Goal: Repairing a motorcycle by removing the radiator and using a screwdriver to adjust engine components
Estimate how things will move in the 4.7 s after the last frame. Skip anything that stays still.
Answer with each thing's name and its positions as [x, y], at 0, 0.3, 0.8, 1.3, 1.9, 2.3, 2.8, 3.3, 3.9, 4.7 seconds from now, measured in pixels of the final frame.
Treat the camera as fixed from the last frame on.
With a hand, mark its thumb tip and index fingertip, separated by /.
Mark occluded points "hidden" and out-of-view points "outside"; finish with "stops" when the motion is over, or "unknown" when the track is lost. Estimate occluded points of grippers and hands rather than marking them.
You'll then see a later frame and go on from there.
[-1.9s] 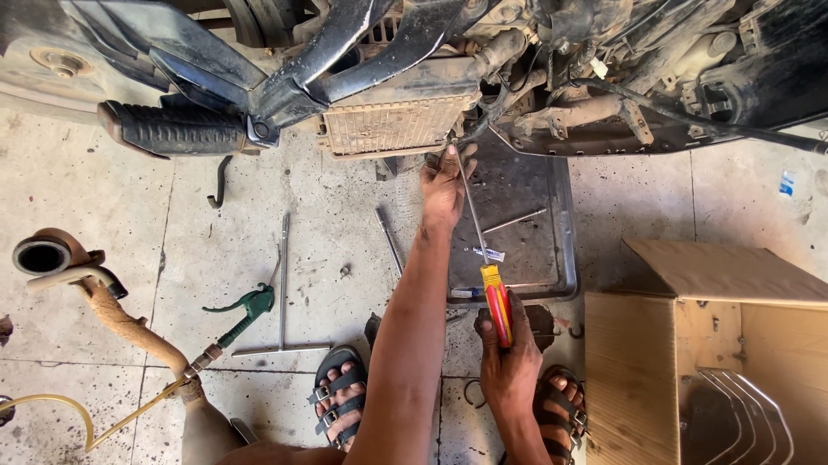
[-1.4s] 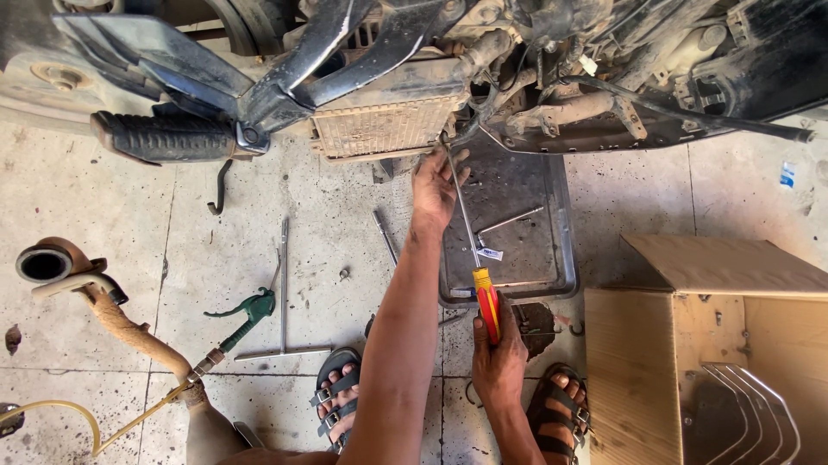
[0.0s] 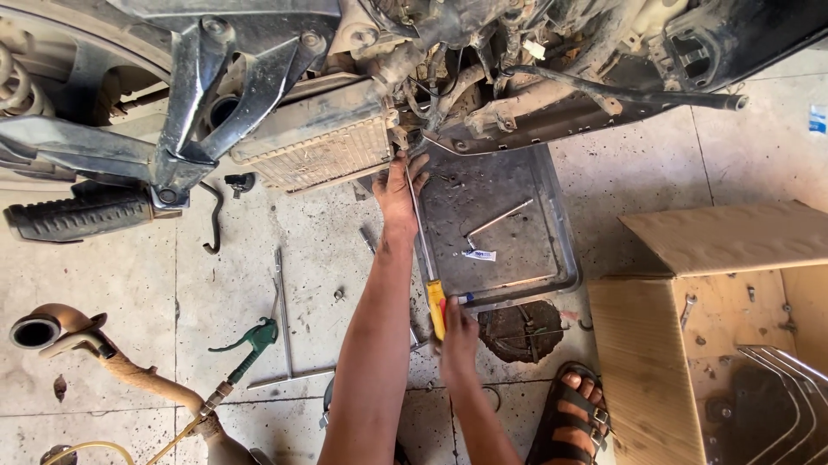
right hand: [450, 302]/[444, 290] [438, 305]/[447, 292] [441, 307]/[460, 292] [453, 305]/[459, 289] [464, 301]/[439, 313] [458, 303]/[436, 309] [445, 312]/[448, 299] [455, 309]/[461, 292] [454, 311]/[455, 298] [464, 307]/[453, 301]

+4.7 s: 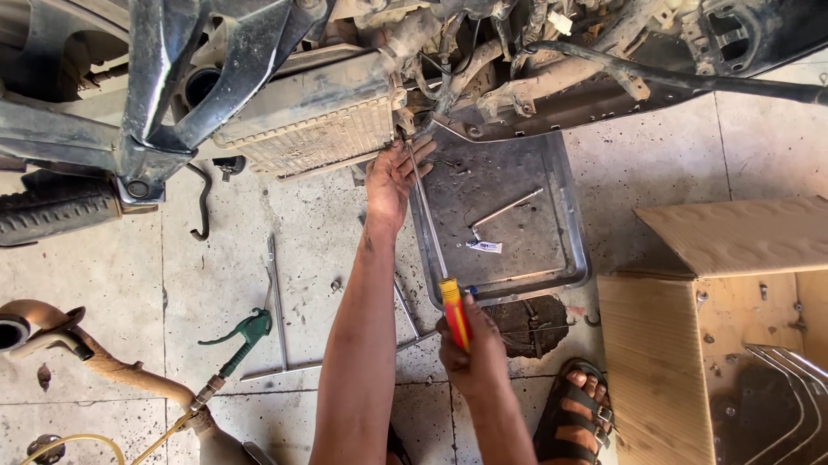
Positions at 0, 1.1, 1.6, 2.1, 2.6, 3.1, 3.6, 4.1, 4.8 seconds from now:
left hand: [394, 144]/[410, 142] [360, 147]/[393, 157] [359, 158]/[408, 153] [348, 144]/[398, 146] [353, 151]/[407, 129] [355, 159]/[414, 148] [354, 154]/[405, 139] [365, 150]/[423, 137] [367, 152]/[426, 138]
right hand: [470, 300]/[458, 293] [464, 295]/[459, 304] [447, 316]/[472, 295] [411, 317]/[429, 308] [452, 298]/[471, 275] [459, 290]/[442, 298] [445, 299]/[459, 280] [459, 297]/[470, 274] [473, 291]/[457, 309]

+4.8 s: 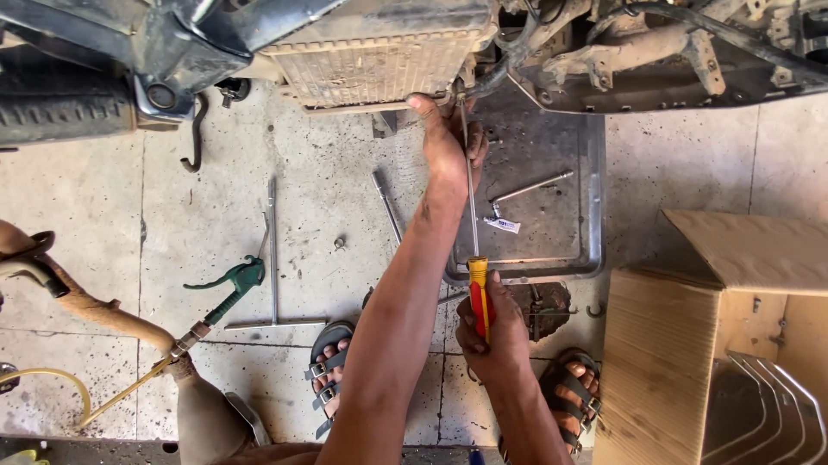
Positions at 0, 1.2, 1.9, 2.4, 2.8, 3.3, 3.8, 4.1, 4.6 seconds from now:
long screwdriver with red and yellow handle: [475, 235] [473, 237] [386, 321] stops
dusty motorcycle radiator: [375, 59] [375, 59] [375, 59] [381, 53] [379, 62] [418, 75] [422, 38] [402, 57] [400, 61]
left hand: [407, 102]/[475, 97] [412, 103]/[465, 99] [304, 179]/[251, 156] [330, 101]/[268, 74] [313, 75]/[296, 79] [319, 100]/[296, 97] [319, 68]/[264, 46] [333, 69]/[287, 53] [317, 62]/[298, 56]
right hand: [498, 275]/[478, 292] [496, 271]/[462, 284] [399, 332]/[407, 321] [465, 244]/[473, 244] [563, 185]/[566, 184] [555, 187]/[559, 183] [546, 165]/[551, 158] [470, 101]/[480, 76] [463, 61]/[496, 41]

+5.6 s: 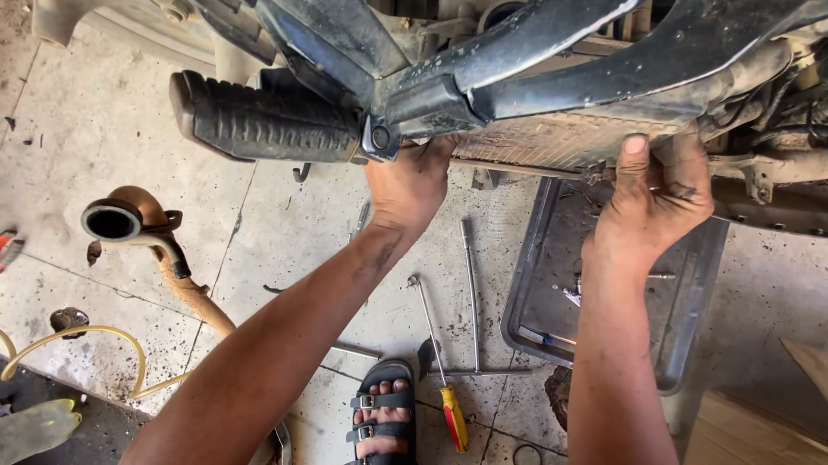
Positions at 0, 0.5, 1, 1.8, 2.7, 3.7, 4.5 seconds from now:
dusty motorcycle radiator: [567, 138] [568, 138] [564, 137] [537, 131] [570, 119] [581, 103] [534, 107]
left hand: [442, 137]/[443, 131] [449, 126]/[460, 113] [463, 129]/[412, 152] [452, 113]/[429, 76] [464, 122]/[447, 52] [469, 106]/[411, 48] [451, 104]/[416, 95]
right hand: [632, 140]/[654, 126] [639, 140]/[654, 132] [626, 209]/[662, 186] [645, 275]/[659, 262] [601, 237]/[600, 209] [547, 257]/[550, 247] [603, 296]/[623, 277]

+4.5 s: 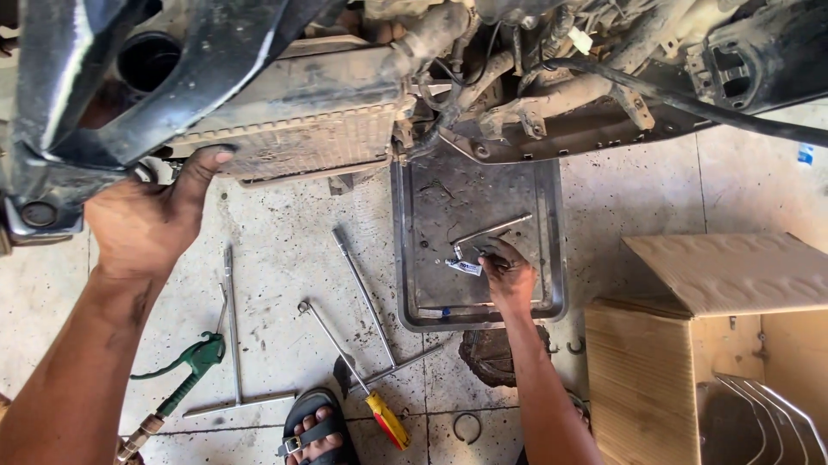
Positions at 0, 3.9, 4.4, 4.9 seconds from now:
right hand: [480, 261]/[490, 238] [642, 295]/[648, 287] [669, 305]/[670, 301] [775, 421]/[768, 426]

